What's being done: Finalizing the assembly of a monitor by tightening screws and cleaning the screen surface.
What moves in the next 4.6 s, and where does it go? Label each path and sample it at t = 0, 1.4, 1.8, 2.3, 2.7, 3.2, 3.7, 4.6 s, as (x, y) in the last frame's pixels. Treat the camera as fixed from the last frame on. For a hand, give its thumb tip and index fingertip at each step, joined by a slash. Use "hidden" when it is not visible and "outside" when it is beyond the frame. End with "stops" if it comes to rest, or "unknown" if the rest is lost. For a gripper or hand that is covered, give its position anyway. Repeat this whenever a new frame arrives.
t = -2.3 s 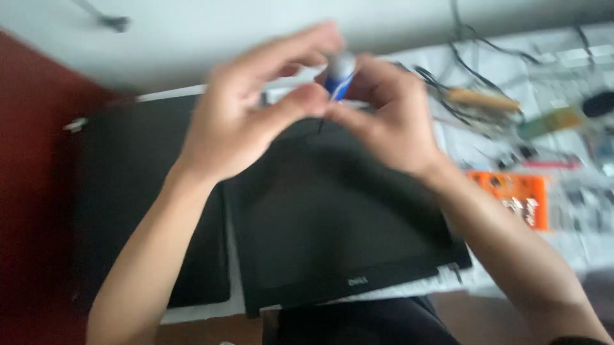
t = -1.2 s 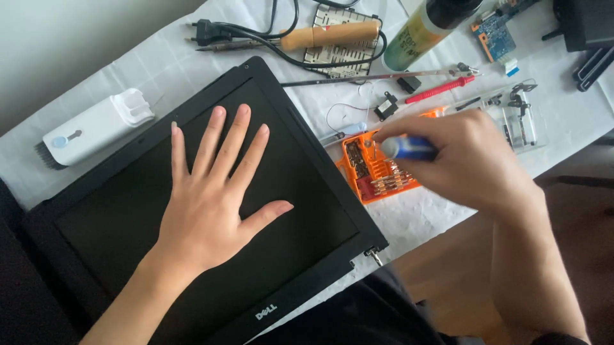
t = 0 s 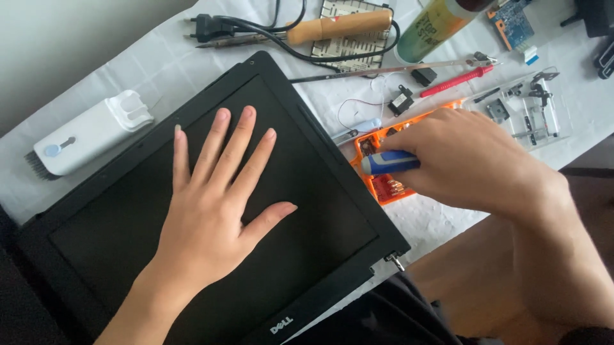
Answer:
blue and grey screwdriver: (393, 162) (84, 217) (45, 187) (19, 139) (3, 126) outside outside outside
left hand: (295, 207)/(274, 133) (29, 283)/(10, 285) outside (9, 242)/outside (7, 242)/(10, 255) (44, 233)/(36, 244) outside (9, 229)/(11, 224)
right hand: (412, 164)/(424, 178) (74, 256)/(107, 256) (41, 232)/(71, 239) outside/(25, 178) outside/(21, 162) outside outside outside

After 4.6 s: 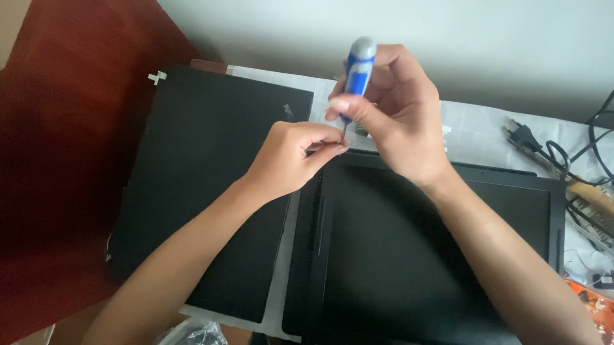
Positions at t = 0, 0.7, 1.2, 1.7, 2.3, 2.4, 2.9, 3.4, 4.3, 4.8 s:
blue and grey screwdriver: (354, 88) (362, 119) (365, 126) (362, 121) (358, 130) (358, 121) (357, 124) (357, 122) (358, 131) (348, 119)
left hand: (346, 150)/(346, 147) (385, 103)/(374, 85) (371, 110)/(393, 90) (367, 102)/(394, 84) (366, 108)/(396, 95) (392, 133)/(398, 110) (371, 106)/(399, 88) (357, 100)/(390, 98) (373, 122)/(397, 118) (353, 102)/(384, 84)
right hand: (335, 104)/(354, 76) (321, 118)/(350, 120) (329, 148)/(360, 124) (344, 136)/(332, 107) (357, 153)/(333, 128) (349, 146)/(341, 137) (323, 144)/(341, 122) (346, 144)/(336, 136) (340, 156)/(381, 129) (348, 133)/(335, 122)

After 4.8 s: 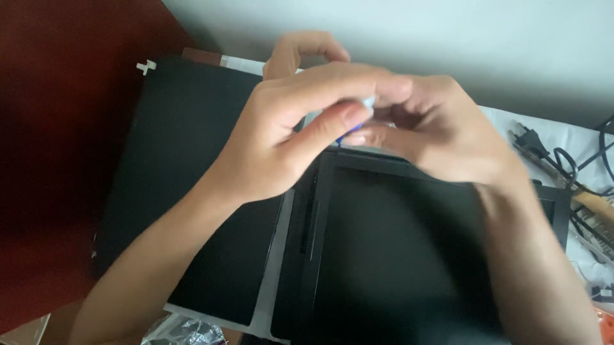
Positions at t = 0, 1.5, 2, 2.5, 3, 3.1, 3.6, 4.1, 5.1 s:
blue and grey screwdriver: (353, 125) (390, 110) outside outside outside outside outside outside outside
black Dell screen panel: (432, 265) (432, 265) (419, 263) (400, 221) (399, 227) (396, 216) stops
left hand: (360, 108)/(395, 89) (320, 137)/(351, 62) (347, 234)/(322, 188) (311, 185)/(305, 154) (350, 210)/(359, 185) (434, 285)/(448, 266) outside/(518, 342) outside/(537, 339) (541, 305)/(559, 298)
right hand: (353, 139)/(338, 126) (359, 150)/(369, 120) outside/(578, 248) outside/(611, 253) outside/(606, 261) outside outside outside outside

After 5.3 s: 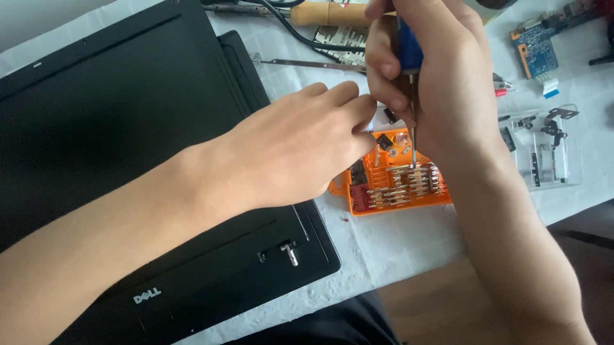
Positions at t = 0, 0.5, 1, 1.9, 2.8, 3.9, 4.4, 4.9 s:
blue and grey screwdriver: (411, 59) (407, 59) (406, 62) (396, 70) (394, 68) (366, 156) (384, 126) (392, 80)
left hand: (344, 158)/(355, 148) (325, 153)/(343, 155) (343, 148)/(352, 153) (275, 207)/(271, 211) (341, 167)/(338, 176) (248, 234)/(247, 256) (257, 228)/(251, 235) (252, 212)/(249, 223)
right hand: outside/(377, 24) outside/(374, 23) outside/(372, 27) (379, 5)/(392, 48) (368, 2)/(364, 35) (361, 71)/(328, 181) (374, 48)/(376, 155) (354, 39)/(355, 77)

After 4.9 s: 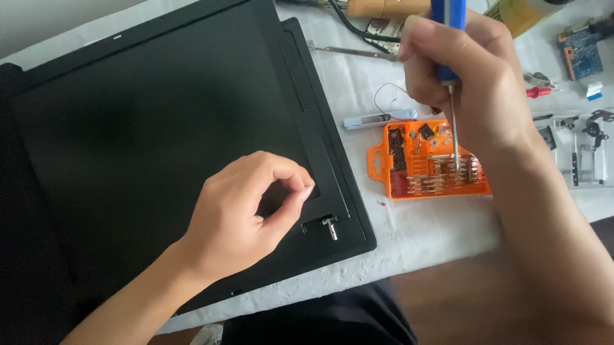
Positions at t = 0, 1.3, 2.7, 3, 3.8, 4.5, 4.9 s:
blue and grey screwdriver: (448, 67) (455, 134) (462, 140) (449, 152) (373, 183) (351, 260) (343, 236)
left hand: (300, 185)/(298, 194) (317, 214)/(327, 227) (318, 211)/(329, 242) (329, 224)/(331, 223) (344, 216)/(349, 204) (389, 317)/(379, 204) (382, 247)/(374, 226)
right hand: (417, 26)/(411, 64) (409, 126)/(397, 164) (416, 139)/(404, 165) (394, 154)/(392, 182) (408, 280)/(327, 129) (327, 241)/(362, 233) (302, 249)/(333, 246)

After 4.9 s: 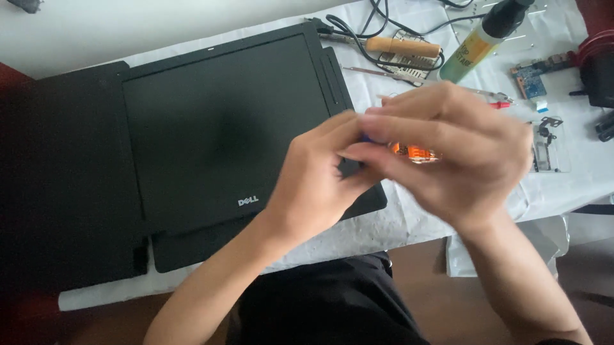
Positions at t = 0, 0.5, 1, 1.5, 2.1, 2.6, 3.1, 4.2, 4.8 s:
blue and grey screwdriver: (370, 140) (381, 130) (384, 144) (383, 148) (370, 144) (389, 126) (360, 135) (403, 132) (486, 112)
left hand: (392, 159)/(388, 140) (393, 162)/(392, 132) (386, 168)/(385, 160) (395, 170)/(404, 124) (380, 167)/(370, 164) (384, 164)/(396, 145) (374, 163)/(382, 158) (404, 168)/(393, 164) (347, 187)/(357, 134)
right hand: (347, 146)/(370, 124) (368, 131)/(386, 100) (385, 148)/(383, 122) (381, 114)/(399, 112) (378, 143)/(361, 119) (367, 116)/(381, 101) (348, 123)/(355, 112) (376, 158)/(399, 68) (483, 63)/(471, 45)

